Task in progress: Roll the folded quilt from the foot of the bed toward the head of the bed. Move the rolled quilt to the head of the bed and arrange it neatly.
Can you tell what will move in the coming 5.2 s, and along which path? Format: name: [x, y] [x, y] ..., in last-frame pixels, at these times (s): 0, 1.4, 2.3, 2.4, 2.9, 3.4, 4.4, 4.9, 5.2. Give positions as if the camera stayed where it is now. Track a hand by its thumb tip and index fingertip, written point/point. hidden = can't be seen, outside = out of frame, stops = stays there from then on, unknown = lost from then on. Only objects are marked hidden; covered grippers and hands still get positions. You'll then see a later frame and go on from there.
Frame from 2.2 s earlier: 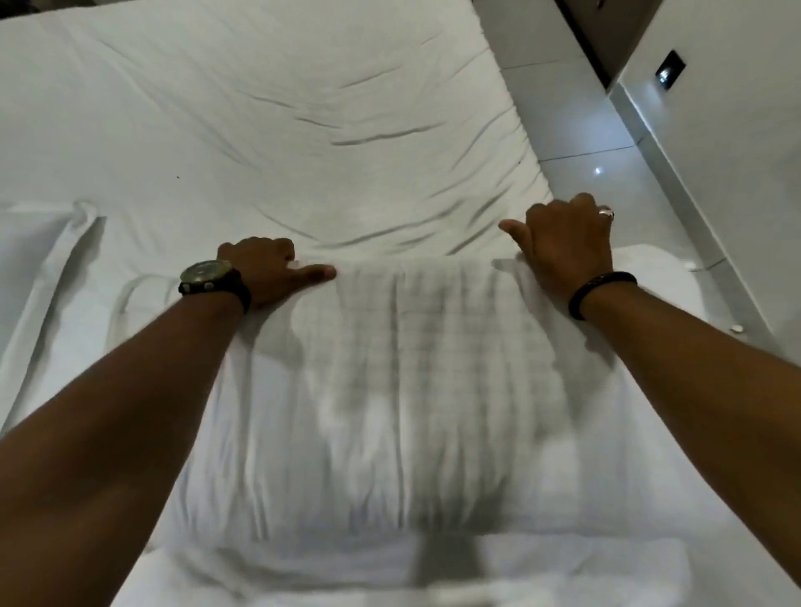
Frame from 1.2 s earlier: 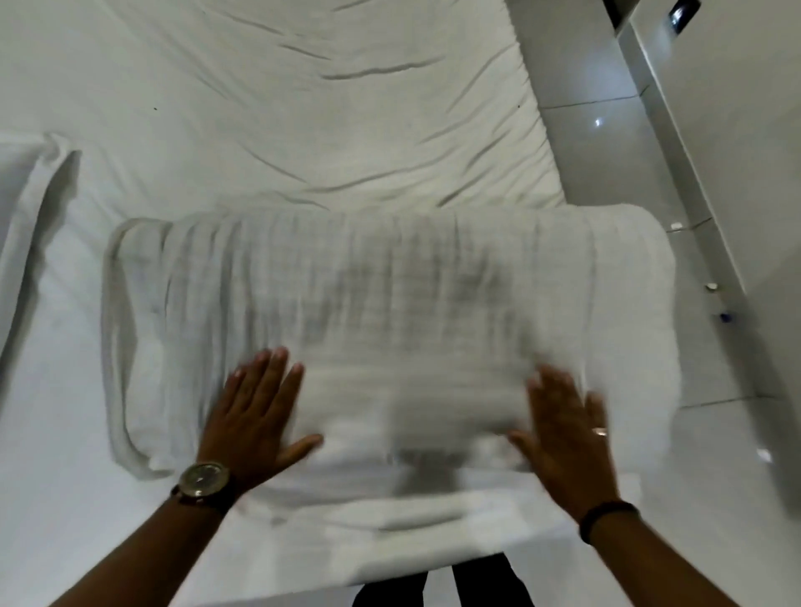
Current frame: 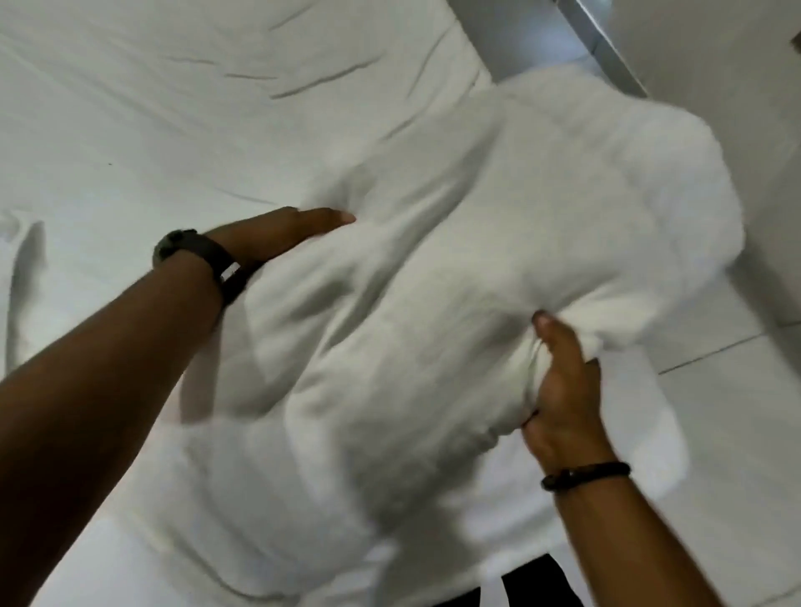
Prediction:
folded white striped quilt: [432, 319] [377, 329] [377, 329] [377, 329] [377, 329] [377, 329] [378, 353] outside hidden
left hand: [339, 224]/[348, 243] [434, 564]/[390, 507] [349, 423]/[313, 372] [325, 419]/[276, 382] [287, 187]/[252, 153] [252, 164]/[229, 184] [251, 390]/[261, 370] unknown
right hand: [529, 306]/[526, 298] [475, 519]/[467, 447] [389, 364]/[393, 317] [416, 332]/[435, 289] [314, 172]/[308, 137] [339, 133]/[362, 116] [439, 277]/[422, 293] unknown

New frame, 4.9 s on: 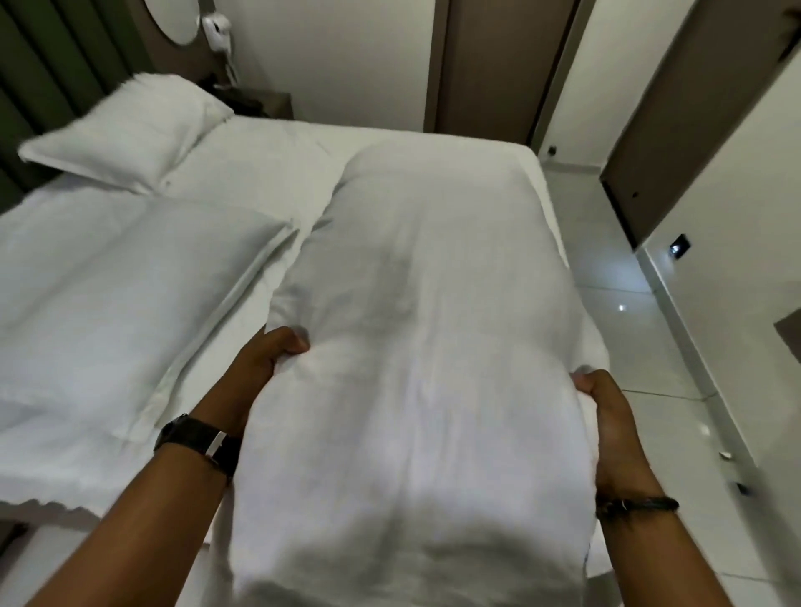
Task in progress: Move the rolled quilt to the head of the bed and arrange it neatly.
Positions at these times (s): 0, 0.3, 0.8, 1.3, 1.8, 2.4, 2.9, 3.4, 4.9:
folded white striped quilt: [425, 369] [381, 385] outside outside outside outside outside outside outside
white pillow with flanged edge: [138, 307] [138, 307] [138, 307] [138, 307] [138, 307] [138, 307] [138, 307] [138, 307] outside
left hand: [303, 347]/[313, 344] [191, 377]/[174, 402] outside outside outside outside outside [3, 273]/[24, 292] outside
right hand: [565, 378]/[568, 386] [545, 444]/[537, 472] [18, 473]/outside outside outside outside/[14, 301] outside/[6, 294] [122, 302]/[171, 324] outside

